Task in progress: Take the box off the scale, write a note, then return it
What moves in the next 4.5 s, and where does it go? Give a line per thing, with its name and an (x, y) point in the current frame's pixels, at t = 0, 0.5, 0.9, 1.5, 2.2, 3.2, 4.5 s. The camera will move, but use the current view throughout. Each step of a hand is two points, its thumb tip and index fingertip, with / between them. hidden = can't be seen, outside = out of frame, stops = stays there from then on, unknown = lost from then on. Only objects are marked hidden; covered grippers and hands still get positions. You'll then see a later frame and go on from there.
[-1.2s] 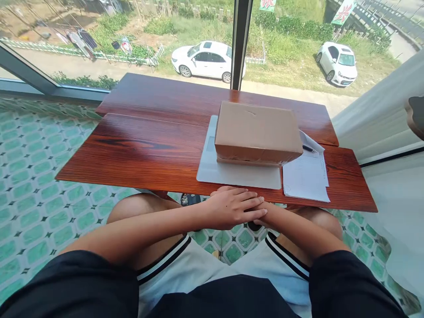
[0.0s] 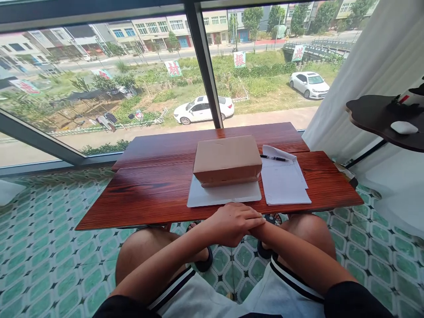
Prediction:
brown cardboard box: (227, 160) (227, 160) (227, 160) (227, 160) (227, 161) (227, 160) (181, 150)
left hand: (249, 232)/(267, 224) (252, 221)/(262, 214) (242, 210)/(255, 199) (208, 171)/(215, 152) (198, 161)/(196, 153) (200, 164)/(197, 153) (148, 154)/(148, 139)

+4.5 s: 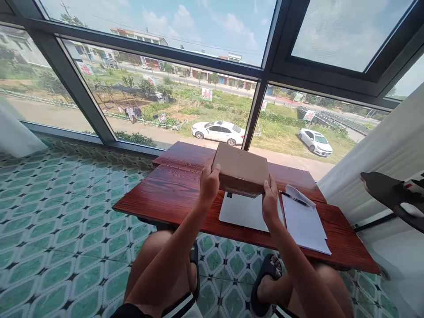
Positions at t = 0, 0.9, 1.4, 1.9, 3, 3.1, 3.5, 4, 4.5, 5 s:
brown cardboard box: (240, 170) (210, 168) (209, 170) (209, 171) (204, 174) (204, 174) (206, 174) (197, 172) stops
left hand: (218, 165)/(217, 153) (185, 162)/(185, 149) (184, 165)/(184, 153) (183, 166)/(184, 155) (178, 171)/(181, 162) (178, 171)/(179, 161) (181, 169)/(184, 154) (215, 181)/(224, 172) (259, 225)/(265, 218) (271, 250)/(279, 246)
right hand: (267, 181)/(269, 174) (232, 176)/(234, 170) (229, 179)/(232, 173) (229, 178)/(231, 173) (222, 178)/(227, 172) (222, 178)/(227, 172) (225, 178)/(230, 172) (248, 186)/(244, 184) (268, 197)/(262, 199) (269, 211)/(267, 213)

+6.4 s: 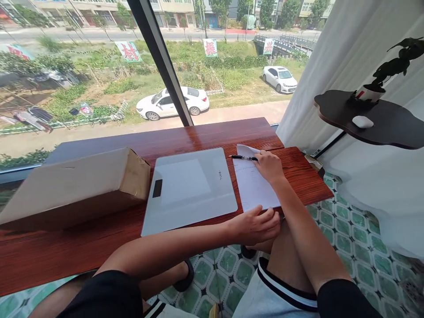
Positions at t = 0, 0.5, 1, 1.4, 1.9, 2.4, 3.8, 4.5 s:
black pen: (246, 158) (247, 156) (265, 165) (259, 163) (257, 162) (256, 162) (255, 161) (255, 171)
right hand: (255, 161)/(255, 159) (256, 159)/(258, 158) (254, 155)/(260, 158) (241, 162)/(247, 167) (240, 162)/(247, 169) (241, 163)/(247, 170) (242, 164)/(248, 170) (246, 162)/(248, 162)

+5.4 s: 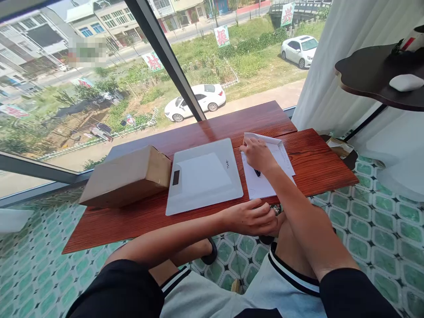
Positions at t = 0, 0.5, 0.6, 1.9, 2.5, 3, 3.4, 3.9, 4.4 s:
brown cardboard box: (127, 177) (127, 177) (127, 177) (127, 177) (126, 178) (126, 178) (125, 178) (110, 182) (102, 178)
black pen: (256, 170) hidden hidden (241, 168) stops
left hand: (267, 224)/(273, 219) (192, 188)/(204, 181) (174, 183)/(182, 172) (79, 197)/(61, 188) (98, 191)/(93, 188) (97, 191)/(94, 188) (96, 191)/(92, 189) (79, 195)/(70, 191) (61, 194)/(52, 187)
right hand: (249, 150)/(245, 154) (237, 151)/(236, 154) (234, 151)/(233, 154) (154, 168)/(166, 152) (143, 173)/(154, 164) (144, 172)/(155, 162) (143, 171)/(152, 162) (134, 180)/(140, 170) (140, 179)/(143, 164)

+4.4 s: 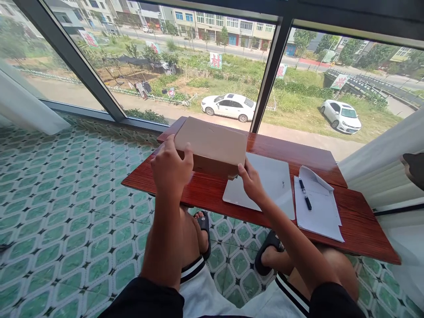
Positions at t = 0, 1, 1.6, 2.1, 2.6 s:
brown cardboard box: (211, 148) (265, 154) (275, 164) stops
left hand: (188, 145)/(175, 134) (233, 156)/(232, 145) unknown
right hand: (239, 164)/(235, 151) (297, 172)/(287, 163) (311, 177)/(308, 187) stops

